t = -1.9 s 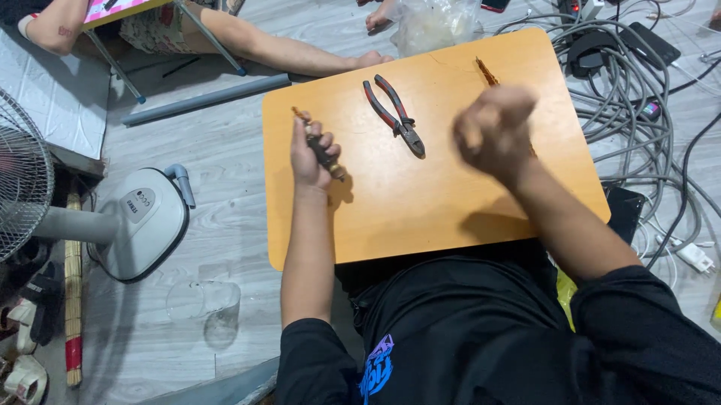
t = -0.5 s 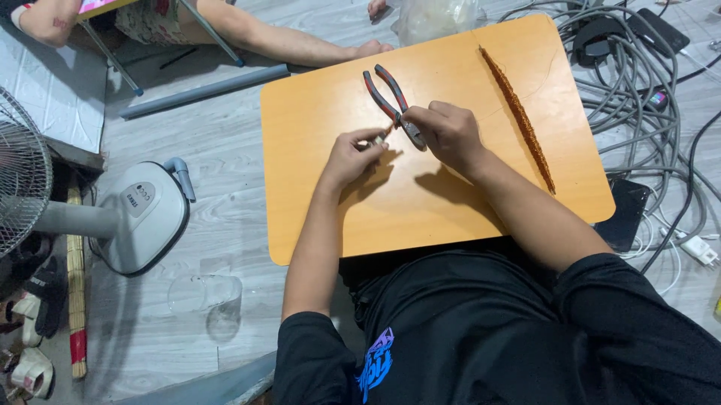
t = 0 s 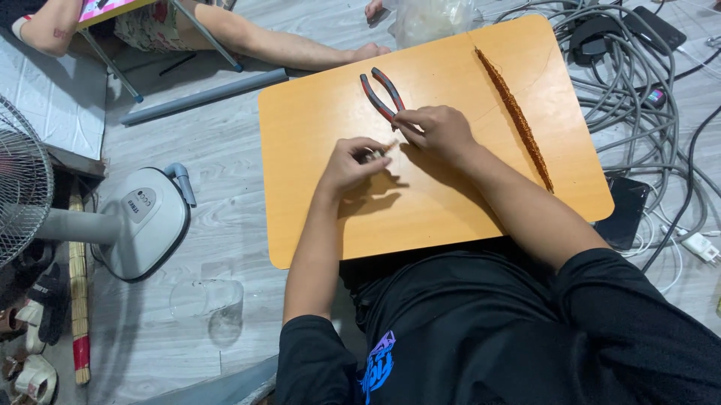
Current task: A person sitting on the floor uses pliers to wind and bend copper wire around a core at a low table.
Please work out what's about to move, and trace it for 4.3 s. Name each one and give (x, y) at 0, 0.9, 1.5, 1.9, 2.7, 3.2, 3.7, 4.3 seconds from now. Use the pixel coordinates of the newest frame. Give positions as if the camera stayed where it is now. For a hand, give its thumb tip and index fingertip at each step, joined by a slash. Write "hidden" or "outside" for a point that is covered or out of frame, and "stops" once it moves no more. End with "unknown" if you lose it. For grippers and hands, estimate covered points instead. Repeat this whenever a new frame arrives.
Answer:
small dark core with copper-wound tip: (376, 153) (375, 153) (382, 157) (362, 134) (367, 138) (363, 127) (378, 155) (382, 159)
left hand: (388, 161)/(386, 149) (384, 165)/(383, 152) (392, 164)/(394, 151) (375, 136)/(371, 125) (379, 142)/(380, 127) (372, 129)/(365, 115) (390, 163)/(391, 149) (390, 166)/(394, 152)
right hand: (399, 123)/(396, 120) (395, 138)/(386, 130) (398, 129)/(391, 128) (394, 145)/(386, 144) (396, 142)/(385, 142) (395, 156)/(390, 140) (400, 124)/(399, 125) (401, 137)/(393, 135)

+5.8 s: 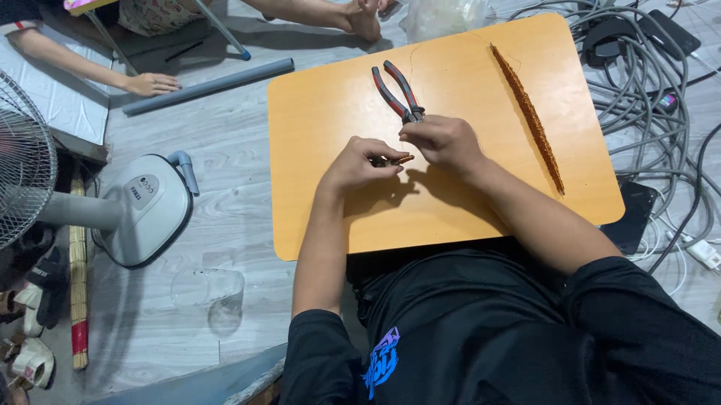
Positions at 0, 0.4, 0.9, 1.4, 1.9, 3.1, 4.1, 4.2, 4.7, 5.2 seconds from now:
small dark core with copper-wound tip: (389, 161) (370, 130) (387, 157) (387, 152) (375, 141) (382, 150) (372, 131) (376, 133) (388, 155) (388, 155)
left hand: (398, 170)/(403, 157) (383, 133)/(376, 114) (400, 164)/(404, 150) (392, 160)/(397, 147) (389, 144)/(386, 136) (393, 157)/(393, 143) (387, 133)/(380, 120) (390, 136)/(385, 120) (400, 165)/(400, 151) (402, 164)/(403, 149)
right hand: (405, 135)/(401, 133) (398, 141)/(393, 140) (411, 126)/(405, 124) (407, 140)/(399, 137) (403, 150)/(390, 146) (407, 134)/(402, 132) (403, 142)/(397, 140) (402, 144)/(396, 141) (404, 139)/(398, 138) (404, 135)/(402, 132)

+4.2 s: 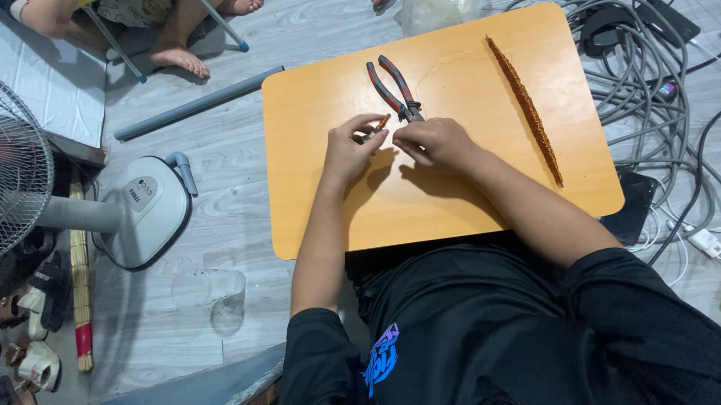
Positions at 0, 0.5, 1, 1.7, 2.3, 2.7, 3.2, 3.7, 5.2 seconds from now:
small dark core with copper-wound tip: (373, 130) (385, 153) (385, 153) (367, 127) (376, 138) (378, 136) (392, 154) (384, 143) (387, 155)
left hand: (387, 133)/(382, 117) (398, 162)/(398, 148) (399, 161)/(400, 146) (380, 125)/(376, 115) (393, 143)/(388, 128) (392, 141)/(388, 127) (406, 167)/(403, 148) (393, 151)/(381, 141) (391, 162)/(387, 152)
right hand: (400, 141)/(393, 138) (401, 136)/(395, 135) (401, 132)/(399, 129) (400, 145)/(398, 140) (408, 130)/(401, 128) (405, 135)/(400, 132) (410, 127)/(405, 125) (405, 150)/(402, 146) (404, 140)/(401, 142)

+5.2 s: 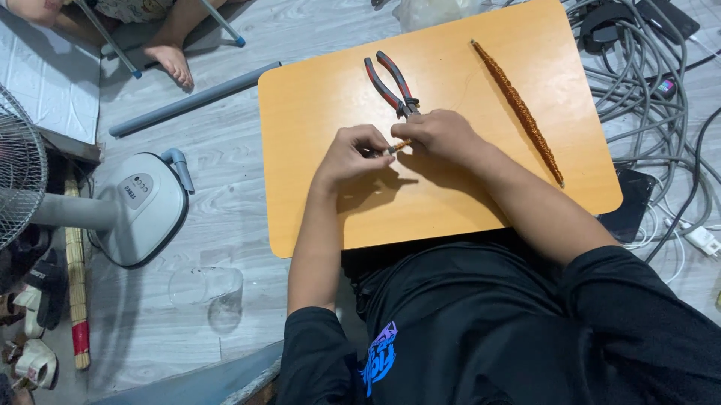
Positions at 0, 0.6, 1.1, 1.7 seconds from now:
small dark core with copper-wound tip: (385, 151) (380, 151) (373, 130) (389, 153)
long stick spool of copper wire: (518, 110) (511, 117) (510, 119) (508, 125)
left hand: (389, 158)/(384, 148) (390, 155)/(387, 150) (385, 138)/(375, 130) (392, 162)/(388, 154)

